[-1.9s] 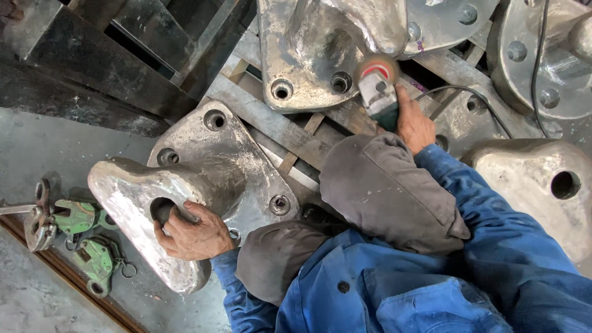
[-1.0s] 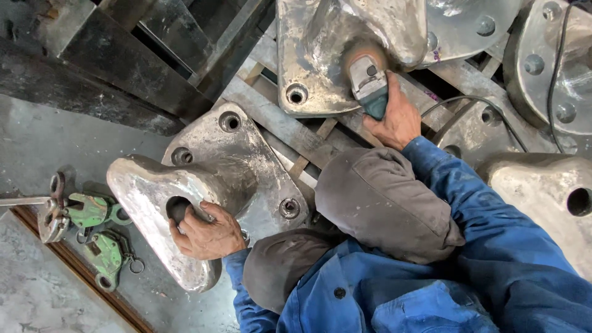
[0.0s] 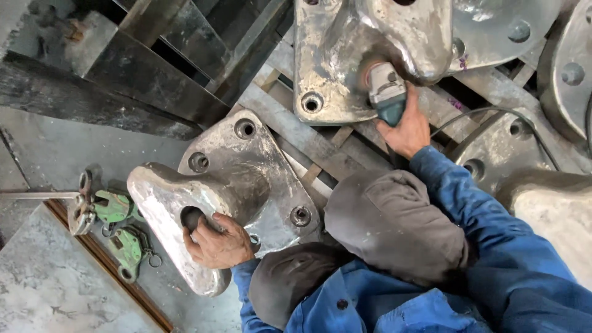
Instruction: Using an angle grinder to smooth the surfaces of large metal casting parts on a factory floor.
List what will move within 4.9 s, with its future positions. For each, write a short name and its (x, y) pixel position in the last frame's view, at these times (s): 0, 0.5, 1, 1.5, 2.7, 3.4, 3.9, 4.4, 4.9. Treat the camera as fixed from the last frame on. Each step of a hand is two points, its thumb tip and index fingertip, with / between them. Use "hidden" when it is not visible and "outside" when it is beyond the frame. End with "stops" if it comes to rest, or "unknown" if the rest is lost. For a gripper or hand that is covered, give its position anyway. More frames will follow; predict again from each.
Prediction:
teal angle grinder with red wire brush: (388, 100) (423, 131) (419, 131) (402, 118) (458, 119) (390, 129) (386, 128) (386, 128) (379, 128)
left hand: (213, 213)/(204, 216) (213, 214)/(204, 218) (214, 213)/(205, 216) (218, 216)/(208, 219) (271, 165)/(248, 160) (368, 179)/(357, 157) (368, 174)/(355, 157) (368, 173)/(353, 157) (362, 166)/(348, 145)
right hand: (374, 121)/(405, 82) (412, 151)/(446, 114) (401, 149)/(437, 109) (391, 143)/(421, 100) (442, 134)/(477, 107) (393, 125)/(414, 107) (393, 124)/(412, 113) (393, 126)/(408, 116) (392, 119)/(397, 112)

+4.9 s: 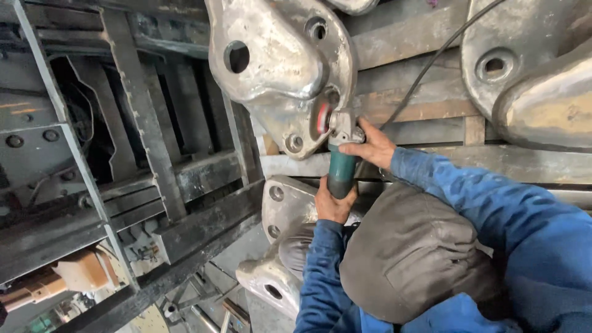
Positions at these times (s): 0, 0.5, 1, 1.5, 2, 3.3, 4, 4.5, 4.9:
teal angle grinder with red wire brush: (343, 150) (343, 149) (347, 122) (343, 142) (333, 149) (363, 119) (350, 155) (354, 167) (364, 146)
left hand: (357, 187)/(336, 177) (357, 189)/(335, 179) (358, 168)/(335, 161) (357, 182)/(332, 173) (355, 183)/(330, 176) (392, 156)/(378, 150) (384, 189)/(369, 184) (398, 196)/(385, 195) (389, 187)/(373, 181)
right hand: (332, 152)/(350, 120) (329, 148)/(342, 124) (337, 117)/(346, 98) (338, 137)/(348, 117) (315, 145)/(329, 121) (341, 118)/(371, 96) (336, 160)/(359, 136) (338, 173)/(356, 147) (341, 152)/(371, 126)

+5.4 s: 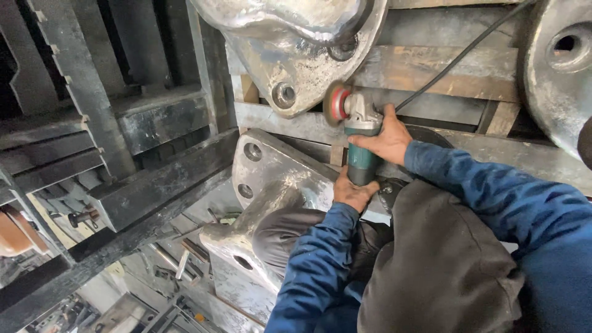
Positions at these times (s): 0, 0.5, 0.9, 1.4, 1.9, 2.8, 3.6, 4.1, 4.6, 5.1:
teal angle grinder with red wire brush: (363, 132) (373, 125) (371, 122) (371, 110) (366, 123) (343, 125) (338, 120) (340, 140) (366, 125) (354, 129)
left hand: (378, 181)/(363, 171) (371, 178)/(355, 167) (370, 173)/(350, 162) (370, 162)/(348, 149) (356, 174)/(337, 157) (372, 179)/(355, 171) (217, 230)/(211, 230) (217, 229)/(214, 228) stops
right hand: (346, 140)/(377, 115) (357, 130)/(383, 114) (359, 122)/(382, 108) (359, 107)/(384, 95) (356, 124)/(379, 107) (336, 158)/(339, 141) (350, 144)/(355, 112) (363, 157)/(345, 126) (396, 143)/(366, 104) (392, 141)/(356, 112)

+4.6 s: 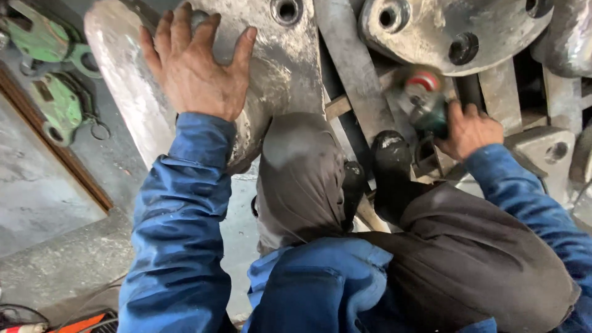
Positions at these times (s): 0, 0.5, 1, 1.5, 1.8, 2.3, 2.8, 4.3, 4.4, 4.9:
teal angle grinder with red wire brush: (430, 113) (412, 105) (462, 121) (402, 99) (437, 81) (465, 47) (446, 20) outside outside outside
left hand: (258, 33)/(218, 18) (254, 31)/(218, 21) (254, 22)/(217, 11) (250, 25)/(213, 13) (250, 27)/(215, 15) (246, 25)/(216, 13) (247, 29)/(219, 14) (245, 27)/(220, 13) (244, 29)/(221, 16) (246, 23)/(236, 2)
right hand: (436, 144)/(458, 102) (428, 140)/(439, 98) (454, 148)/(485, 125) (401, 129)/(421, 105) (424, 106)/(447, 79) (442, 75)/(477, 59) (420, 41)/(445, 37) outside outside outside

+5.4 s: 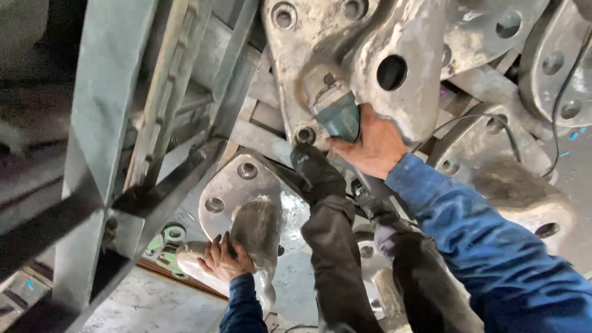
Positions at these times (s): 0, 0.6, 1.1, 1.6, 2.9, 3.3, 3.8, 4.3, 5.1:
teal angle grinder with red wire brush: (337, 111) (476, 28) (496, 95) (468, 89) (470, 115) (477, 97) (459, 114) (409, 116) (410, 108)
left hand: (236, 241)/(229, 234) (248, 229)/(237, 226) (333, 63)/(323, 54) outside/(342, 15) outside/(340, 16) outside/(352, 13) outside/(357, 16) outside outside
right hand: (334, 141)/(362, 117) (463, 58)/(499, 40) (495, 98)/(484, 108) (481, 91)/(456, 103) (476, 114)/(455, 125) (492, 82)/(457, 109) (467, 120)/(448, 126) (419, 123)/(397, 118) (418, 123)/(402, 116)

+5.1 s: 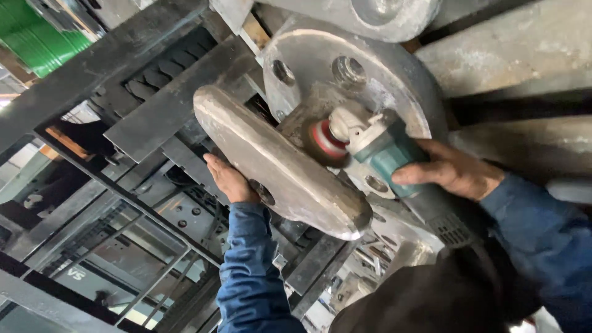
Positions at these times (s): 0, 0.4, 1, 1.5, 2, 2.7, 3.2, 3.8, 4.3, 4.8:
teal angle grinder with red wire brush: (388, 154) (417, 168) (428, 241) (385, 229) (367, 206) (399, 217) (458, 220) (326, 196) (316, 211) (311, 224)
left hand: (209, 159)/(213, 152) (208, 157)/(212, 150) (219, 175)/(232, 156) (219, 185)/(231, 154) (222, 190)/(231, 155) (223, 196)/(230, 160) (223, 197)/(231, 160) (227, 191)/(235, 156) (233, 189)/(234, 158) (293, 208)/(294, 187)
right hand: (405, 178)/(388, 169) (433, 195)/(414, 175) (442, 290)/(449, 236) (398, 276)/(405, 218) (397, 254)/(381, 191) (431, 270)/(409, 196) (499, 292)/(471, 205) (368, 246)/(341, 186) (351, 253)/(332, 205) (344, 266)/(322, 217)

